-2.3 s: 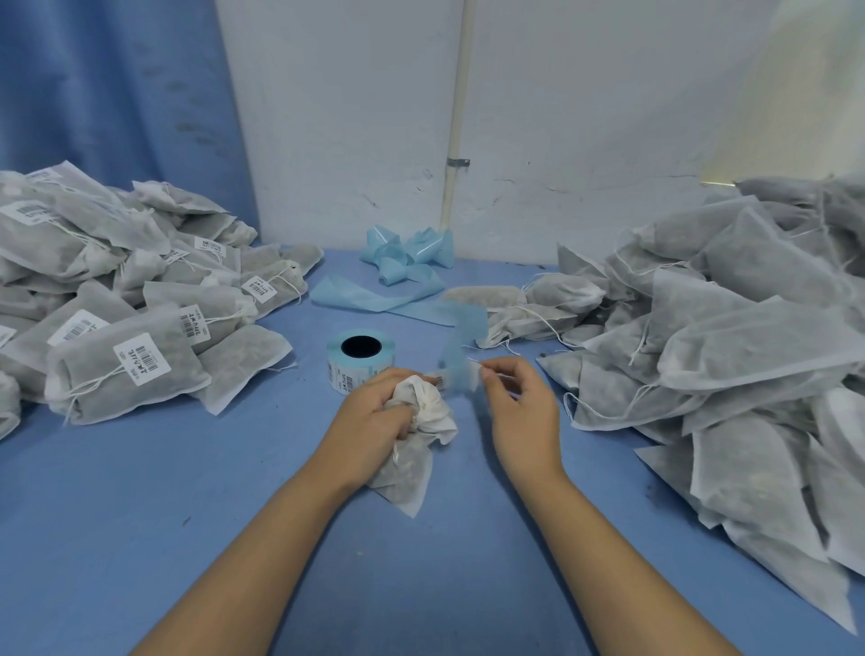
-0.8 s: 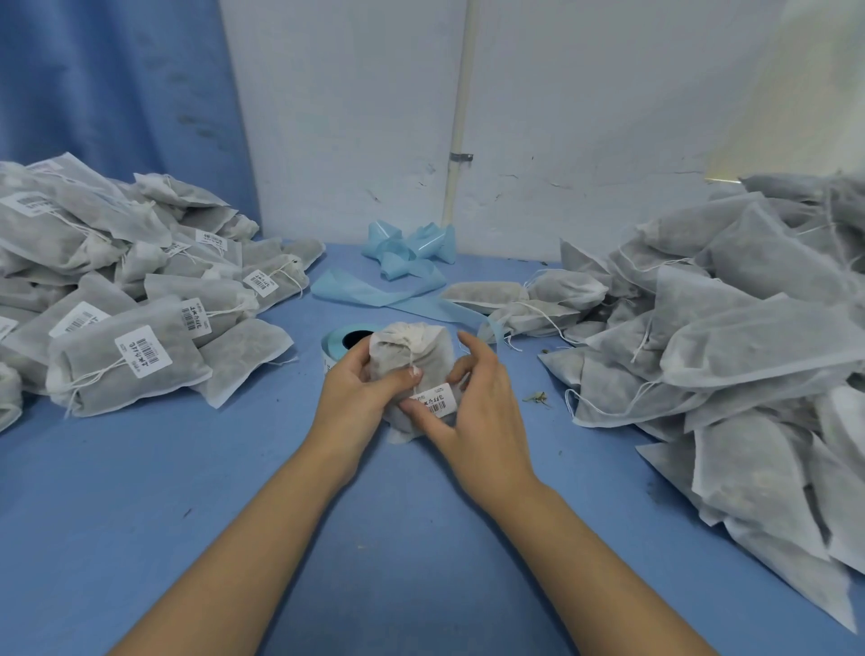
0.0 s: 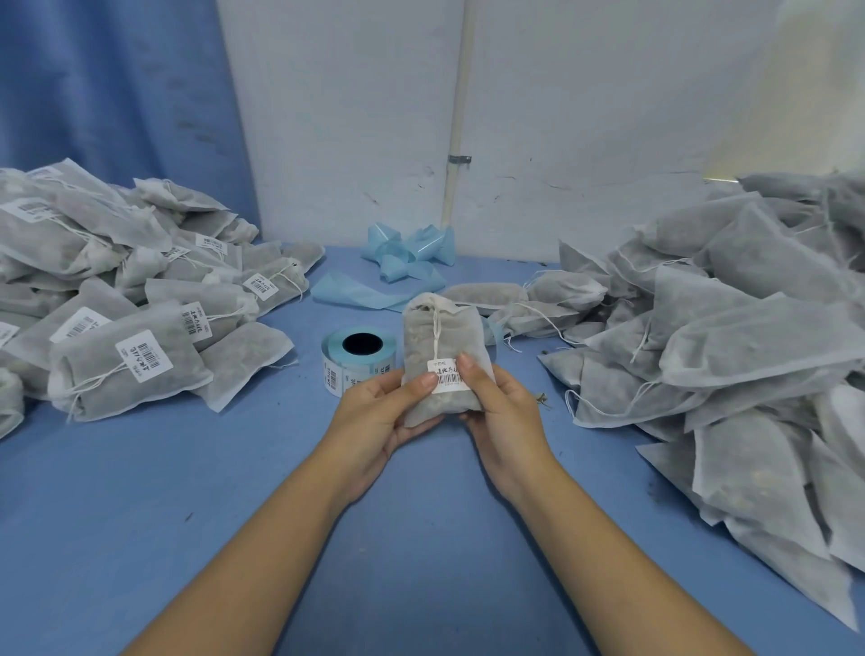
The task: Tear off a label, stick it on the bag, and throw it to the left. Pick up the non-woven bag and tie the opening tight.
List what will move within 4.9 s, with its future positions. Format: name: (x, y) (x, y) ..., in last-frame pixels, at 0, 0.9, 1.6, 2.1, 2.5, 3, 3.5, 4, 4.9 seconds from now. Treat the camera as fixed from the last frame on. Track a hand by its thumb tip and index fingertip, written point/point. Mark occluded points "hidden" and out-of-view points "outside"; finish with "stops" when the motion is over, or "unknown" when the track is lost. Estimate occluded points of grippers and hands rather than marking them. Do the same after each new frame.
white non-woven drawstring bag: (443, 360) hidden (43, 474) stops
white non-woven drawstring bag: hidden (600, 383) (594, 367) (449, 330) (445, 337) (545, 316) (486, 337) (477, 344) (468, 346)
left hand: (434, 379)/(448, 372) (444, 368)/(452, 344) (451, 402)/(475, 396) (423, 335)/(441, 349) (414, 347)/(419, 346) (408, 381)/(432, 390) (454, 385)/(463, 388) (443, 385)/(461, 391) (460, 412)/(475, 384)
right hand: (457, 360)/(442, 369) (523, 376)/(534, 343) (557, 380)/(554, 339) (477, 385)/(447, 355) (491, 381)/(488, 319) (521, 347)/(536, 347) (482, 351)/(482, 377) (471, 355)/(467, 380) (468, 381)/(459, 379)

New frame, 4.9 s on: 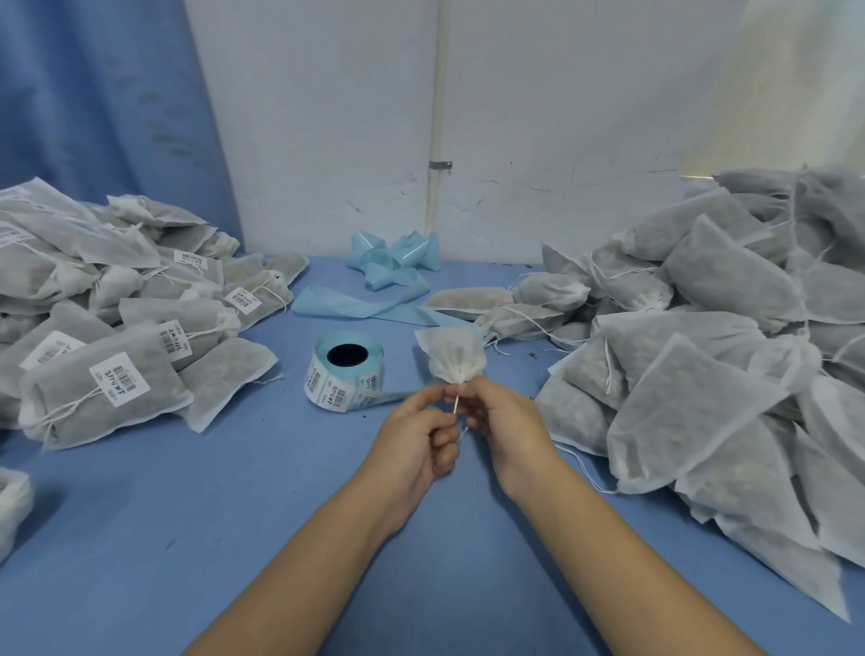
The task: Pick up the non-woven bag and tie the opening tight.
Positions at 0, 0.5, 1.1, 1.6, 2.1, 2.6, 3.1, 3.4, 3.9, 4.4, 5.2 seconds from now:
white non-woven drawstring bag: (453, 353) (453, 357) (431, 337) (442, 358) (444, 363) (439, 359) (445, 362) (438, 360) (440, 358) (439, 355) (412, 356)
left hand: (449, 420)/(463, 391) (437, 394)/(431, 400) (441, 376)/(449, 353) (449, 386)/(464, 393) (423, 368)/(437, 379) (442, 377)/(455, 378) (436, 370)/(448, 377) (437, 372)/(448, 381) (453, 380)/(464, 389) (451, 381)/(461, 383) (381, 358)/(401, 314)
right hand: (455, 389)/(446, 387) (473, 376)/(468, 388) (467, 409)/(453, 352) (468, 382)/(459, 361) (448, 383)/(446, 374) (447, 390)/(453, 398) (446, 389)/(449, 390) (448, 386)/(448, 391) (487, 376)/(479, 377) (496, 371)/(491, 368) (457, 377)/(459, 375)

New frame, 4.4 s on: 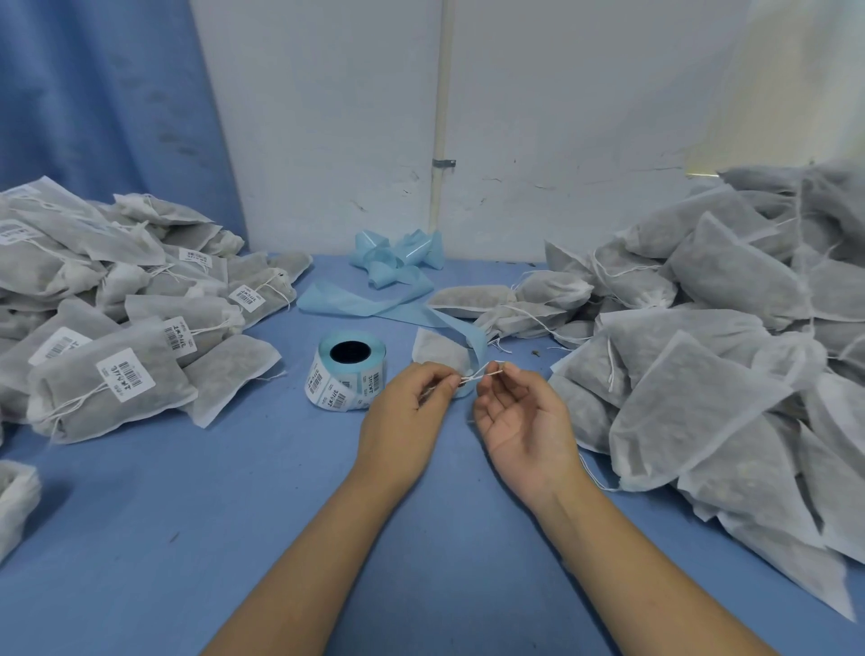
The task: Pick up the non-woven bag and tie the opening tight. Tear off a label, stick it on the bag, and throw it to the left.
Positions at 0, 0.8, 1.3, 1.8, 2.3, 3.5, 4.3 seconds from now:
white non-woven drawstring bag: (441, 352) (414, 352) (438, 351) (429, 348) (421, 356) (374, 411) (419, 416)
white barcode label: hidden hidden hidden hidden hidden (443, 384) (459, 375)
left hand: (453, 378)/(463, 380) (383, 354)/(403, 311) (392, 342)/(396, 297) (441, 355)/(396, 320) (419, 348)/(404, 342) (352, 378)/(382, 352) (405, 392)/(417, 405)
right hand: (498, 368)/(493, 365) (459, 374)/(461, 372) (459, 366)/(458, 367) (454, 370)/(448, 371) (446, 382)/(451, 380) (461, 366)/(460, 375) (474, 370)/(463, 369)

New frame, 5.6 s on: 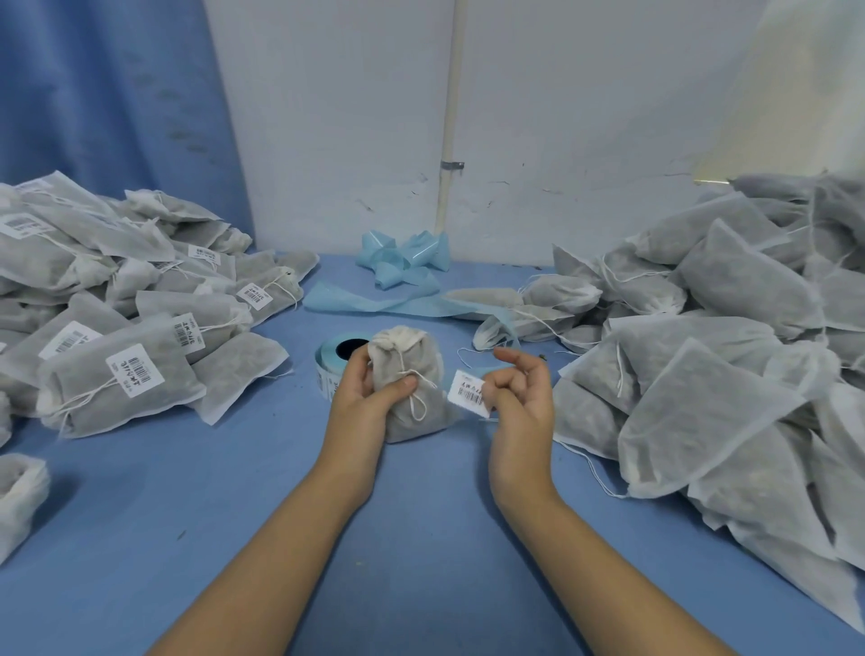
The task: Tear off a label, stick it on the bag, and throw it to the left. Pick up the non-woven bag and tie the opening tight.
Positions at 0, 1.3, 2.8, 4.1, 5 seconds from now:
white non-woven drawstring bag: (411, 384) (420, 388) (429, 363) hidden hidden
white non-woven drawstring bag: (587, 415) (587, 415) (587, 415) (602, 419) (470, 384)
white barcode label: (470, 394) (427, 418) (429, 383) hidden hidden
left hand: (415, 381)/(405, 345) (400, 346)/(417, 353) (401, 357)/(430, 386) (448, 416)/(478, 406) (451, 395)/(455, 392)
right hand: (482, 388)/(489, 358) (398, 411)/(427, 382) (447, 367)/(434, 391) (535, 411)/(529, 389) (480, 375)/(483, 341)

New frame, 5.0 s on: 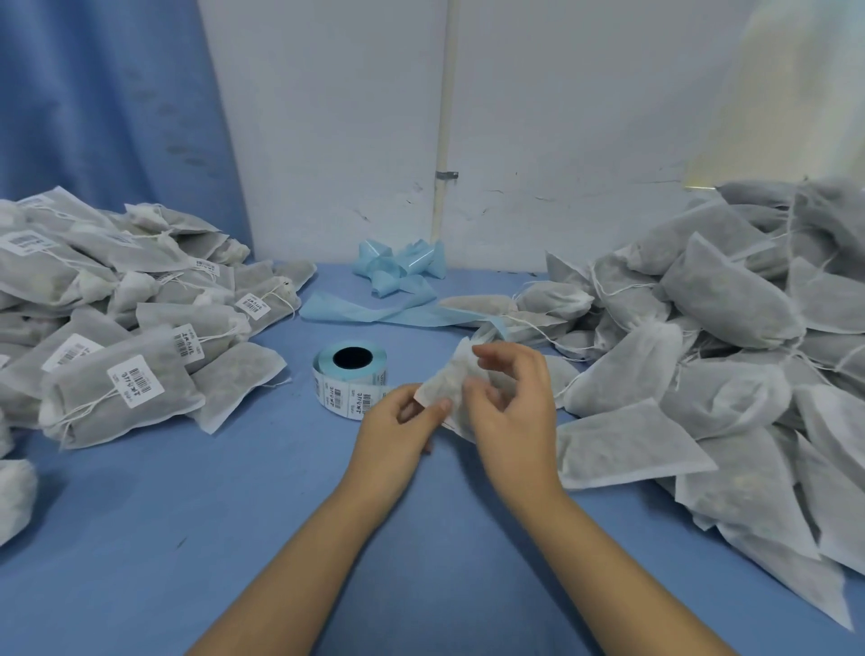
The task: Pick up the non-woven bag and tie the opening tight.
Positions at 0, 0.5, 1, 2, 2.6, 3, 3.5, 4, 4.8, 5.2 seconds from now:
white non-woven drawstring bag: (462, 390) (464, 383) (495, 344) (441, 365) (443, 367) (444, 373) (440, 370) (443, 364) (431, 349) (449, 367)
left hand: (446, 401)/(450, 398) (405, 358)/(425, 362) (451, 392)/(470, 400) (450, 409)/(453, 381) (453, 408)/(463, 394) (468, 414)/(480, 402) (463, 423)/(473, 394) (442, 401)/(437, 411) (444, 384)/(459, 392) (450, 382)/(460, 394)
right hand: (473, 381)/(475, 348) (486, 380)/(487, 389) (496, 359)/(478, 361) (445, 392)/(436, 397) (457, 387)/(442, 381) (452, 385)/(456, 397) (451, 388)/(444, 400) (470, 374)/(465, 384) (465, 390)/(452, 354) (473, 373)/(472, 359)

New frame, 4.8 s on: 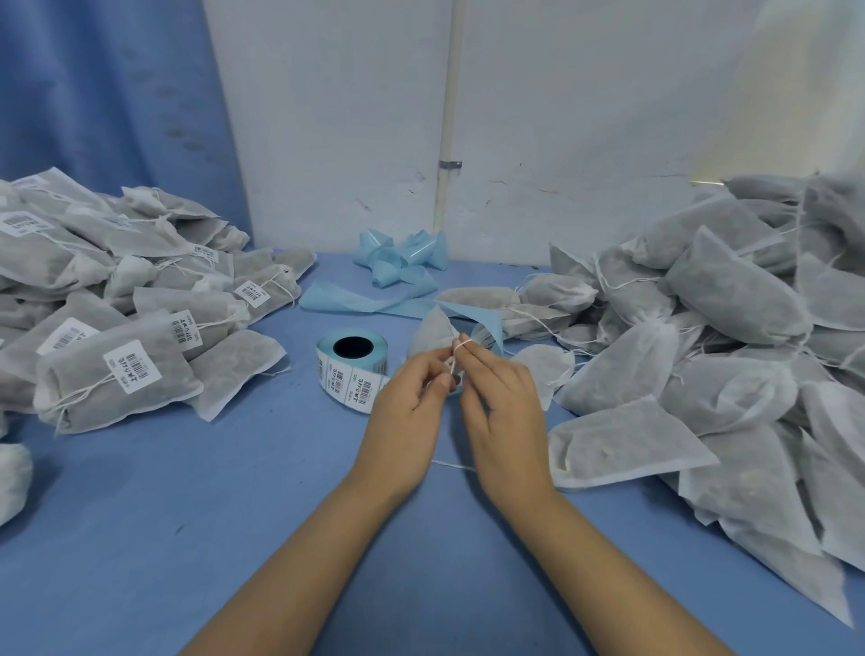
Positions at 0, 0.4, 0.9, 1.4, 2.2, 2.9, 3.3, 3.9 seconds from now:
white non-woven drawstring bag: (435, 338) (453, 356) (461, 364) (448, 361) (444, 367) (446, 373) (421, 353) (437, 349)
left hand: (446, 375)/(461, 383) (452, 373)/(462, 385) (444, 362)/(462, 365) (441, 361)/(451, 373) (438, 362)/(449, 374) (404, 405)/(433, 379) (396, 359)/(405, 330) (389, 339)/(402, 281)
right hand: (467, 382)/(455, 345) (475, 365)/(475, 350) (449, 377)/(443, 377) (449, 376)/(451, 378) (475, 360)/(471, 357) (483, 358)/(487, 362) (475, 365)/(484, 363) (452, 362)/(456, 360)

